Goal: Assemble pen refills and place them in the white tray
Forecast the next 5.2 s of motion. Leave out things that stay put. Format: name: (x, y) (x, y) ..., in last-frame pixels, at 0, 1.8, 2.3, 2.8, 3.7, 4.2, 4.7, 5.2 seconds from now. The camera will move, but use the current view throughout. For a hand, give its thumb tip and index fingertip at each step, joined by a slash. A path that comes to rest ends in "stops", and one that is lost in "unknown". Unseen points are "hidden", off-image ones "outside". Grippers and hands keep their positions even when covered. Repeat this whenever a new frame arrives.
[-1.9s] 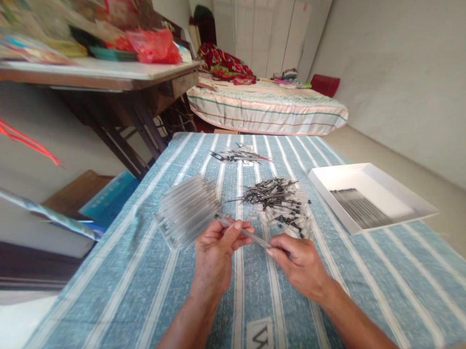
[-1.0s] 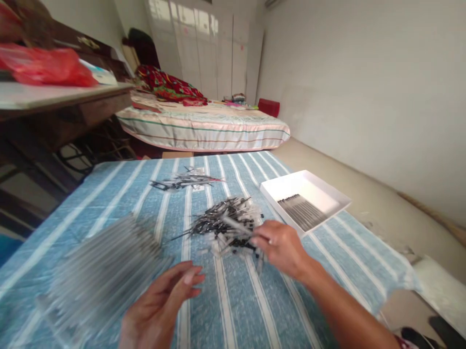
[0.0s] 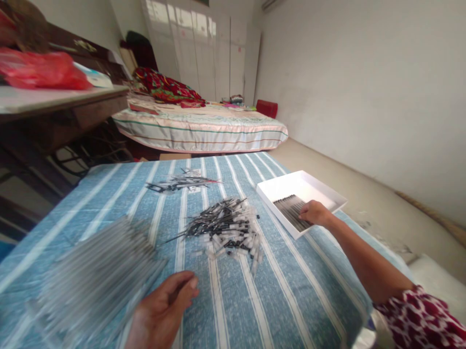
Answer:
clear pen barrel: hidden (156, 280) (170, 282) (171, 290) (178, 297) (172, 286) (184, 283) (187, 286)
left hand: (199, 283)/(197, 279) (155, 296)/(158, 304) (165, 292)/(169, 293) (177, 289)/(187, 276) (187, 295)/(197, 291) (173, 293)/(179, 276) (184, 294)/(192, 273) (188, 294)/(196, 274)

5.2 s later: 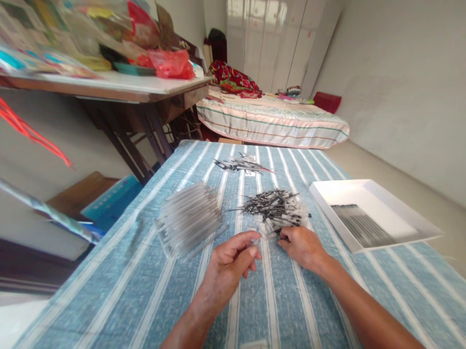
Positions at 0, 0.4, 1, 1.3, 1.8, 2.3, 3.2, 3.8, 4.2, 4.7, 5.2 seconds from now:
clear pen barrel: (254, 243) (255, 244) (255, 244) (256, 245) (257, 253) (260, 253) (262, 260) (269, 275) (268, 275) (268, 272) (266, 271)
small black end plug: hidden hidden hidden (272, 243) (273, 248) (273, 255) (273, 255) (278, 273) hidden hidden hidden
left hand: (256, 250)/(260, 238) (256, 249)/(260, 239) (257, 250)/(262, 240) (258, 253)/(262, 241) (267, 260)/(264, 247) (265, 259)/(269, 248) (272, 266)/(273, 259) (270, 281)/(275, 283) (273, 284)/(276, 286) (271, 280)/(275, 280) (272, 279)/(274, 276)
right hand: (283, 240)/(284, 243) (283, 233)/(279, 235) (280, 234)/(279, 237) (276, 248)/(276, 250) (267, 264)/(263, 266) (272, 261)/(270, 258) (274, 262)/(275, 259) (277, 279)/(280, 284) (276, 276)/(287, 292) (276, 268)/(284, 283) (276, 269)/(282, 280)

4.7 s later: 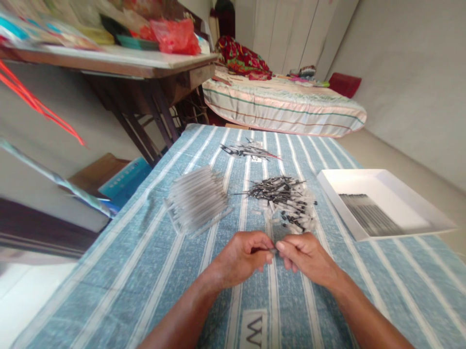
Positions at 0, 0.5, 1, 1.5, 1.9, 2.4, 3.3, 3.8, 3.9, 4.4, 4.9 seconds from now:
clear pen barrel: (269, 251) (268, 250) (269, 247) (269, 248) (268, 248) (252, 231) (240, 224) stops
small black end plug: hidden hidden hidden hidden hidden (259, 211) (226, 200) (223, 199) (223, 198) (220, 200) (219, 199)
left hand: (272, 258)/(276, 258) (273, 257)/(275, 255) (272, 256)/(272, 248) (264, 250)/(266, 263) (262, 251)/(260, 259) (261, 230)/(253, 234) (244, 212)/(241, 215) (241, 211)/(240, 214) stops
right hand: (278, 248)/(284, 262) (277, 249)/(282, 259) (278, 245)/(284, 258) (279, 242)/(286, 257) (278, 243)/(285, 257) (301, 231)/(306, 240) (286, 204)/(285, 207) (285, 205)/(283, 204) (285, 205)/(283, 205) (277, 206)/(280, 212) (278, 207)/(277, 208)

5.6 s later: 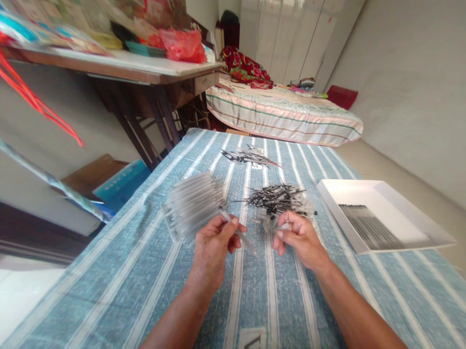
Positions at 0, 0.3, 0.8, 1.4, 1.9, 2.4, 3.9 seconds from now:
clear pen barrel: (237, 231) (236, 230) (240, 233) (246, 235) (248, 238) (253, 233) (372, 225)
small black end plug: (221, 207) (218, 208) (215, 210) (218, 214) (221, 216) (233, 213) hidden
clear pen cap: (282, 228) (281, 246) (273, 256) hidden hidden hidden hidden
left hand: (239, 219)/(239, 224) (240, 219)/(238, 222) (238, 219)/(236, 222) (243, 222)/(241, 227) (247, 225)/(244, 231) (257, 227)/(257, 232) (267, 240)/(265, 246)
right hand: (276, 232)/(280, 229) (281, 251)/(279, 245) (271, 257)/(272, 253) (267, 256)/(264, 250) (268, 260)/(263, 257) (272, 250)/(270, 260) (372, 230)/(375, 238)

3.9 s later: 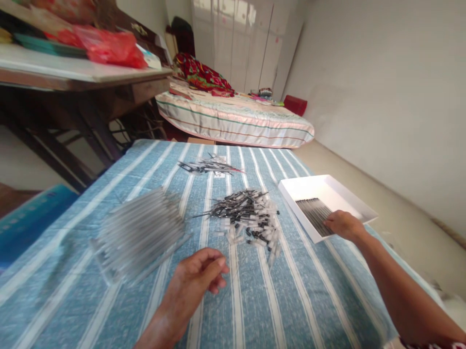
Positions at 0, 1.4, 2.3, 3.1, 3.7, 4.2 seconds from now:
clear pen barrel: hidden (185, 247) (210, 261) (216, 265) (214, 249) (221, 257)
left hand: (227, 259)/(227, 265) (180, 259)/(183, 264) (209, 264)/(214, 267) (219, 269)/(220, 271) (216, 263)/(217, 243) (222, 270)/(230, 253)
right hand: (326, 222)/(329, 228) (253, 225)/(252, 226) (260, 235)/(257, 244) (244, 248)/(244, 252) (254, 239)/(254, 244) (242, 249)/(243, 250)

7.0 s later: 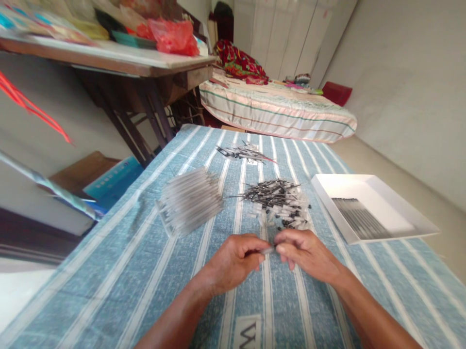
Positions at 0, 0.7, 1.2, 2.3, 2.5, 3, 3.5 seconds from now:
clear pen barrel: (267, 250) (268, 252) (270, 241) (250, 226) (246, 223) (240, 224) (238, 224)
small black end plug: (275, 245) hidden hidden (260, 205) (252, 200) (232, 194) (216, 200)
left hand: (263, 257)/(276, 263) (263, 260)/(277, 263) (266, 248)/(279, 250) (258, 230)/(251, 234) (253, 226)/(248, 230) (247, 220)/(241, 221) (243, 218)/(239, 218)
right hand: (274, 249)/(280, 257) (277, 247)/(282, 260) (274, 236)/(280, 249) (304, 223)/(303, 227) (300, 224)/(295, 222) (296, 223)/(296, 230) (270, 254)/(274, 254)

